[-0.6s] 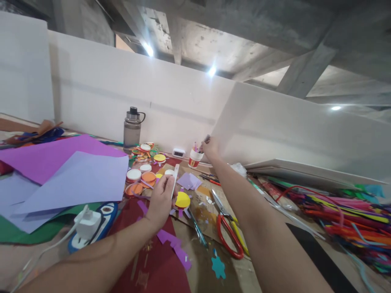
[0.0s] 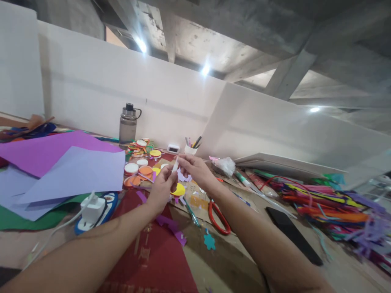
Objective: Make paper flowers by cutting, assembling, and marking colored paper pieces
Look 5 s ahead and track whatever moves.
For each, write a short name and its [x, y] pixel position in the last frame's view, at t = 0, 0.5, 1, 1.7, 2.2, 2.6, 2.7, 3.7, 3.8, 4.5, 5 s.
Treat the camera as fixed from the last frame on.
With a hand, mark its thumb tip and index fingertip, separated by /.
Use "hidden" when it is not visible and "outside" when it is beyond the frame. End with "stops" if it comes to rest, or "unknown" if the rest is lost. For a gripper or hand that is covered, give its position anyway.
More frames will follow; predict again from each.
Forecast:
white marker with red end: [175, 166] [191, 182] [188, 186] [192, 183] [194, 182] [195, 180] [196, 180] [194, 179] [194, 179] [206, 181] [207, 182]
yellow paper flower with purple petals: [178, 190] [178, 190] [178, 190] [178, 190] [186, 181] [185, 175] [186, 175] [187, 178] [186, 178] [188, 181] [189, 182]
left hand: [179, 170]/[178, 172] [194, 184]/[195, 184] [192, 178]/[192, 179] [174, 177]/[165, 186] [180, 181]/[175, 186] [178, 172]/[178, 172] [179, 173]/[178, 171] [185, 175]/[186, 173] [186, 175]/[186, 173] [183, 175]/[182, 176] [188, 176]/[183, 176]
right hand: [179, 157]/[176, 160] [228, 156]/[225, 162] [197, 190]/[195, 181] [193, 183]/[188, 181] [192, 181]/[188, 175] [193, 183]/[188, 169] [194, 183]/[189, 169] [194, 187]/[188, 168] [195, 188]/[188, 168] [199, 180]/[197, 172] [202, 179]/[197, 175]

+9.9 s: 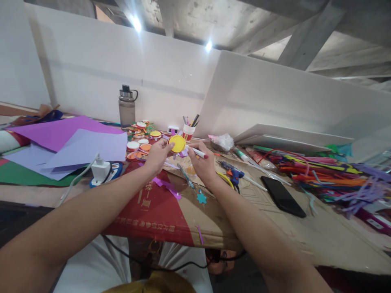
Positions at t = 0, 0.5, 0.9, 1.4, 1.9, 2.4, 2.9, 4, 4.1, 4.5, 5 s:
white marker with red end: [197, 152] [196, 153] [195, 154] [193, 155] [193, 156] [192, 157] [192, 156] [198, 152] [198, 152] [204, 147] [197, 153]
yellow paper flower with purple petals: [177, 144] [177, 143] [178, 142] [179, 143] [180, 144] [182, 145] [184, 146] [185, 152] [184, 152] [181, 149] [176, 145]
left hand: [177, 142]/[175, 144] [175, 140]/[174, 142] [175, 139]/[175, 142] [175, 140]/[178, 141] [178, 141]/[180, 142] [179, 142]/[181, 147] [181, 145]/[183, 149] [185, 148]/[188, 150] [185, 147]/[188, 149] [176, 144]/[181, 145] [170, 139]/[174, 139]
right hand: [189, 149]/[189, 149] [189, 150]/[188, 150] [187, 150]/[186, 152] [185, 152]/[184, 154] [184, 152]/[183, 155] [183, 153]/[182, 155] [183, 153]/[182, 155] [189, 148]/[189, 149] [189, 148]/[188, 149] [195, 143]/[194, 144] [186, 149]/[186, 149]

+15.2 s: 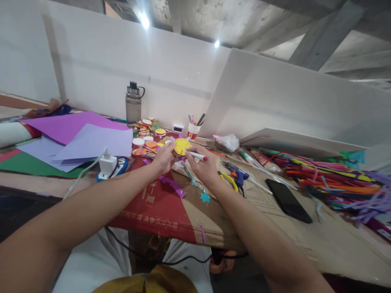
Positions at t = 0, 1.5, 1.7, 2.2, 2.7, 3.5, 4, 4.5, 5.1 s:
white marker with red end: [196, 155] [204, 152] stops
left hand: [177, 140]/[182, 141] [176, 139]/[182, 140] [177, 140]/[183, 142] [182, 143]/[186, 145] [184, 144]/[187, 146] [182, 142]/[187, 144] [183, 142]/[187, 143] [178, 141]/[185, 142] [179, 142]/[186, 144]
right hand: [187, 153]/[185, 153] [194, 150]/[192, 150] stops

